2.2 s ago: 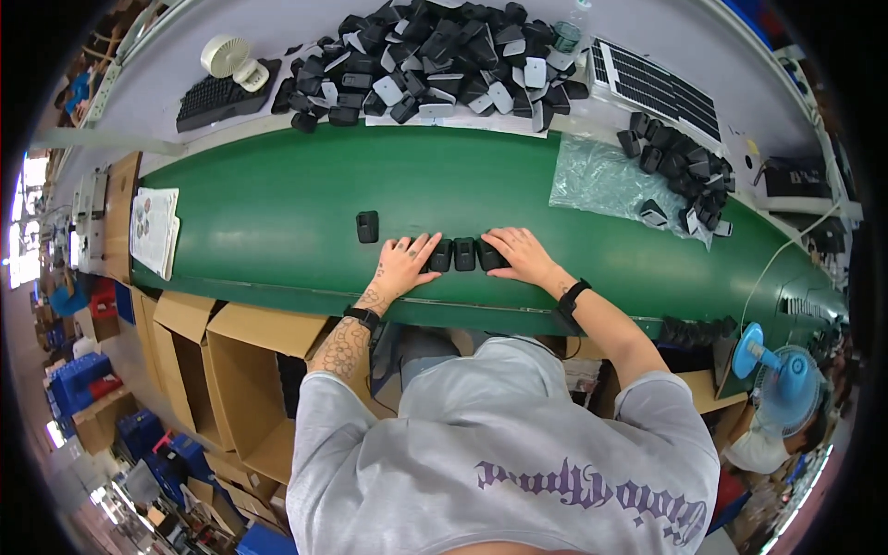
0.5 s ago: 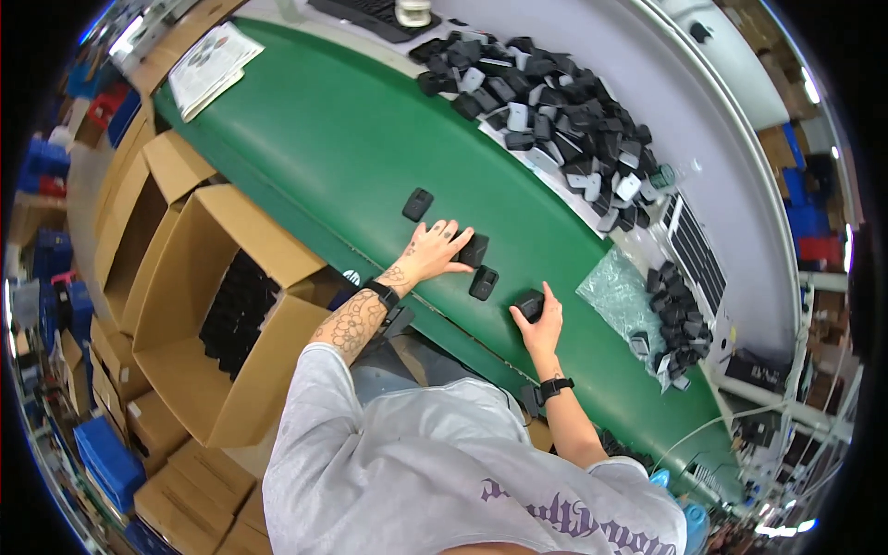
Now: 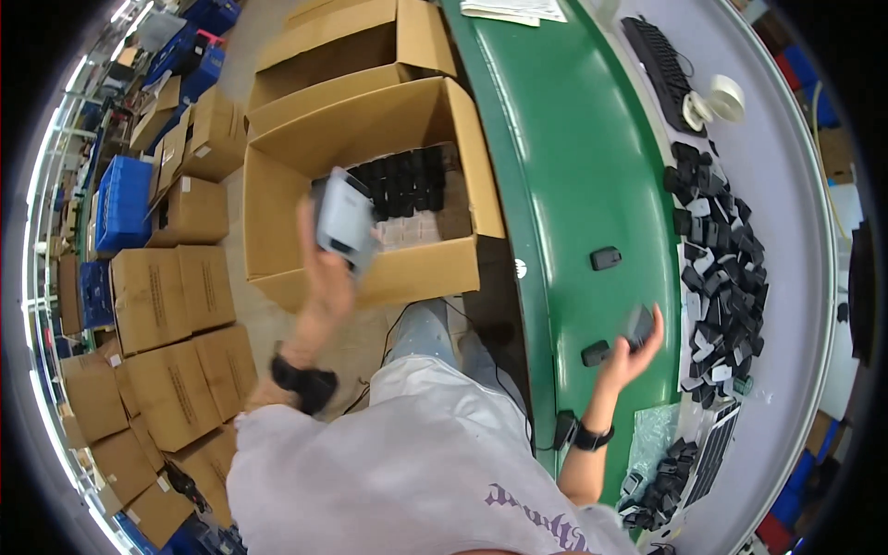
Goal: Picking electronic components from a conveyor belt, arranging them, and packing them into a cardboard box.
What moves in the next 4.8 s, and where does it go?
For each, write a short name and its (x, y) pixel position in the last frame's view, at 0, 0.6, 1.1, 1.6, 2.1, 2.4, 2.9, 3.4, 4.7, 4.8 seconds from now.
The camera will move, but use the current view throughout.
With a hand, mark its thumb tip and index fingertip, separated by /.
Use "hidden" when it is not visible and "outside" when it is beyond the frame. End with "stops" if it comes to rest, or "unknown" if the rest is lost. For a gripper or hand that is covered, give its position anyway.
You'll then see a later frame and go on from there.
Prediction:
bunch of black plastic housings: (344, 219) (395, 236) (409, 238) (405, 234) (397, 234) stops
bunch of black plastic housings: (638, 326) (425, 236) (437, 237) (436, 232) stops
black plastic housing: (595, 354) (595, 354) (595, 354) (595, 354) (595, 354) (595, 354) (600, 413) (605, 403) stops
black plastic housing: (605, 258) (605, 258) (605, 258) (605, 258) (605, 258) (605, 258) (593, 304) (598, 380) stops
left hand: (325, 258)/(327, 195) (403, 253)/(402, 223) (418, 254)/(416, 229) (399, 256)/(411, 243) (374, 230)/(382, 212) (433, 172)/(446, 157) (582, 300)/(607, 304) (574, 378)/(608, 364) (348, 275)/(350, 254) (347, 275)/(349, 254)
right hand: (616, 327)/(654, 307) (425, 248)/(418, 218) (437, 251)/(430, 226) (439, 248)/(427, 222) (429, 191)/(430, 181) (577, 340)/(624, 346) (586, 406)/(614, 408) (601, 411)/(632, 406) unknown

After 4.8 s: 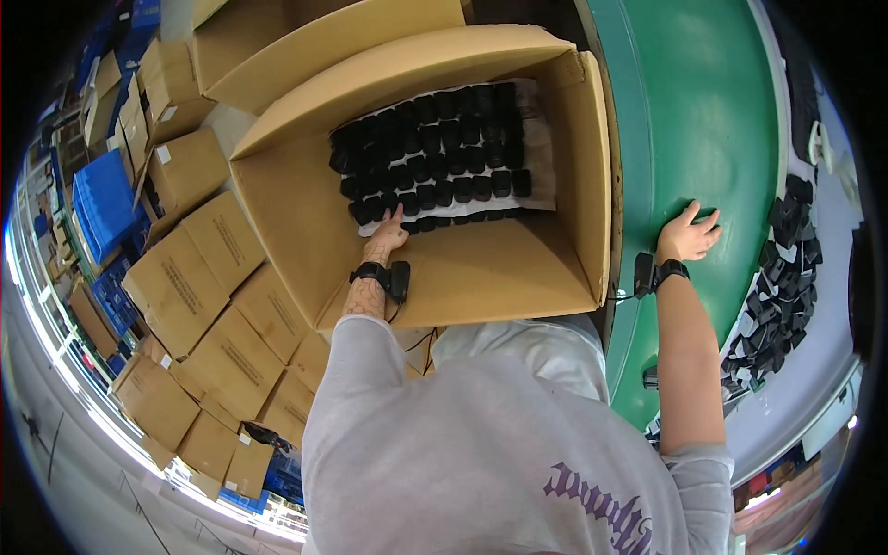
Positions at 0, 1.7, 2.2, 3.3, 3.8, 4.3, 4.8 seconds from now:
black plastic housing: (651, 380) (655, 366) (634, 370) (634, 381) (637, 389) stops
black plastic housing: (649, 373) (649, 373) (642, 386) (639, 395) (639, 403) (638, 402) (645, 403)
black plastic housing: hidden hidden (692, 417) (692, 417) (689, 404) (627, 420) (628, 426)
left hand: (406, 230)/(402, 199) (640, 355)/(673, 352) (629, 384)/(652, 384) (623, 391)/(650, 398) (621, 400)/(648, 407) stops
right hand: (698, 202)/(719, 214) (655, 396)/(660, 391) (641, 401)/(643, 404) (633, 414)/(629, 411) (682, 395)/(690, 397) (617, 417)/(626, 413) (617, 409)/(640, 413)

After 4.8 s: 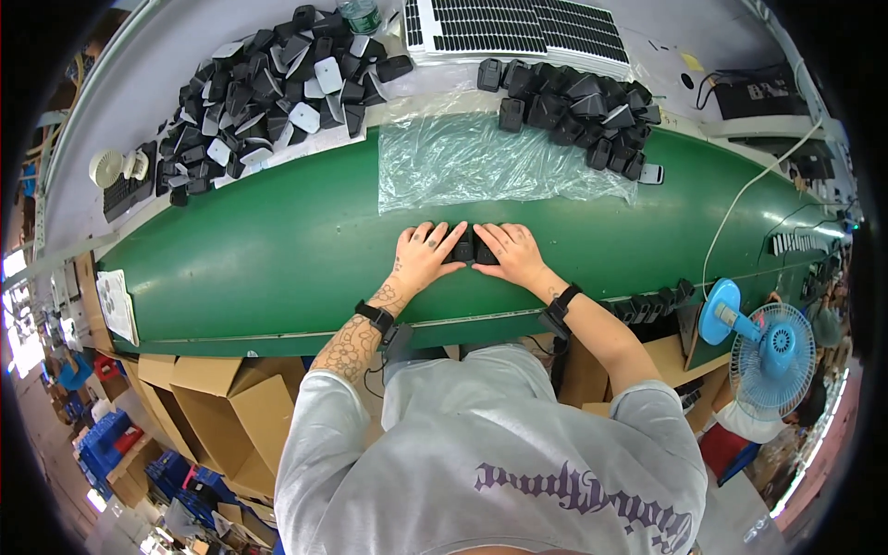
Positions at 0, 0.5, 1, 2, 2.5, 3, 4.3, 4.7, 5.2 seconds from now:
black plastic housing: (441, 246) (421, 226) (201, 469) (309, 436) (313, 435) (310, 435) (310, 435) (310, 435) hidden
black plastic housing: (421, 245) (424, 228) (210, 479) hidden hidden (330, 432) (328, 435) (322, 438) hidden
black plastic housing: (462, 246) (445, 206) (195, 459) (315, 424) (316, 425) (310, 426) (310, 426) (310, 426) hidden
black plastic housing: (484, 247) (543, 223) (223, 362) (319, 413) (317, 419) (309, 416) (309, 416) (309, 416) hidden
black plastic housing: (501, 247) (543, 226) (220, 390) hidden hidden (325, 391) (305, 408) (305, 408) hidden
left hand: (459, 267)/(462, 224) (457, 227)/(426, 194) (211, 473)/(193, 456) (331, 423)/(317, 416) (337, 423)/(322, 416) (337, 431)/(338, 433) (325, 433)/(328, 433) (324, 435)/(321, 436) (267, 382)/(265, 375)
right hand: (478, 265)/(477, 226) (521, 226)/(547, 201) (238, 393)/(203, 354) (325, 416)/(312, 414) (324, 417)/(311, 416) (331, 391)/(331, 379) (254, 426)/(251, 418) (260, 423)/(257, 412) (399, 398)/(401, 379)

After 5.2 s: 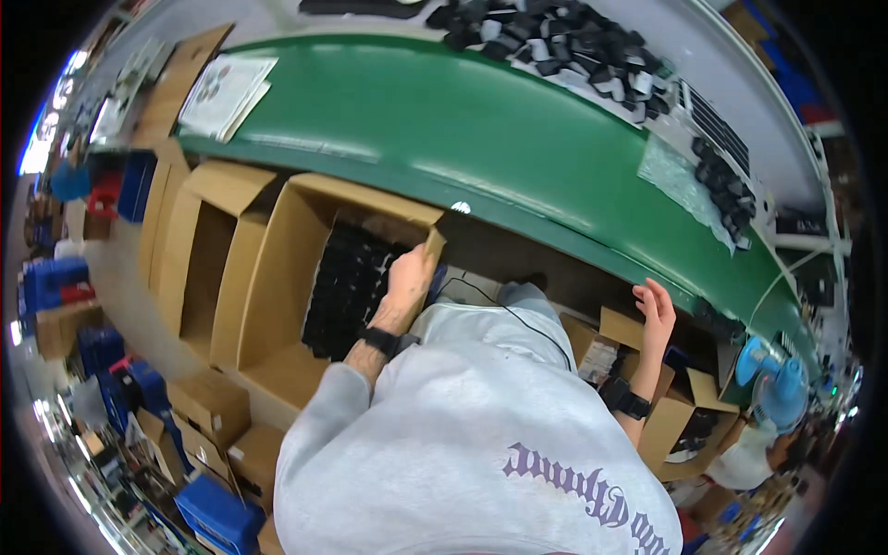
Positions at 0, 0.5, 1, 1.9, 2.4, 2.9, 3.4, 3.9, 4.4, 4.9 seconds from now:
black plastic housing: hidden (710, 172) (710, 172) (696, 170) (663, 216) (640, 230) (649, 218) (652, 220) (654, 221) (641, 223)
black plastic housing: hidden hidden hidden (691, 198) (650, 242) (650, 242) (649, 221) (671, 223) (650, 224) (644, 221)
black plastic housing: hidden hidden hidden hidden (675, 221) (672, 222) (672, 222) (672, 225) (653, 230) (652, 233)
black plastic housing: hidden hidden hidden hidden (676, 234) (682, 239) (679, 237) (676, 234) (674, 250) (669, 251)
left hand: (434, 257)/(427, 251) (413, 256)/(407, 249) (685, 174)/(690, 157) (684, 174)/(692, 162) (652, 227)/(655, 202) (627, 237)/(638, 216) (637, 236)/(652, 209) (662, 223)/(680, 215) (641, 239)/(655, 210) (632, 244)/(644, 208)
right hand: (648, 291)/(647, 280) (674, 285)/(677, 279) (691, 177)/(702, 171) (684, 207)/(691, 189) (674, 227)/(679, 219) (678, 240)/(685, 241) (683, 266)/(696, 252) (675, 240)/(688, 222) (675, 263)/(692, 241) (664, 262)/(686, 240)

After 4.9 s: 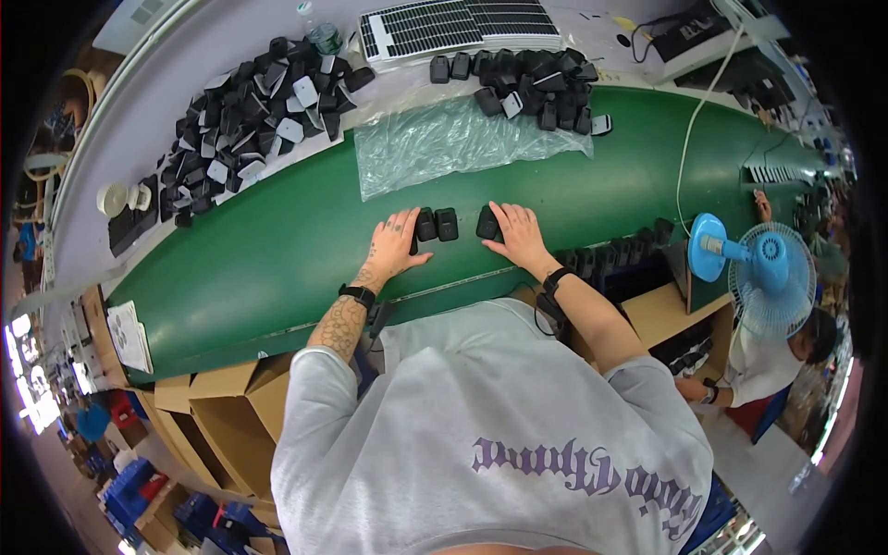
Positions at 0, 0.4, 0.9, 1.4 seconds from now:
black plastic housing: (487, 222) (468, 224) stops
left hand: (428, 256)/(416, 209) (434, 257)/(426, 215) (422, 261)/(411, 219) (445, 251)/(438, 211)
right hand: (486, 242)/(493, 201) (472, 241)/(462, 204) (456, 246)/(442, 212) (475, 242)/(462, 206)

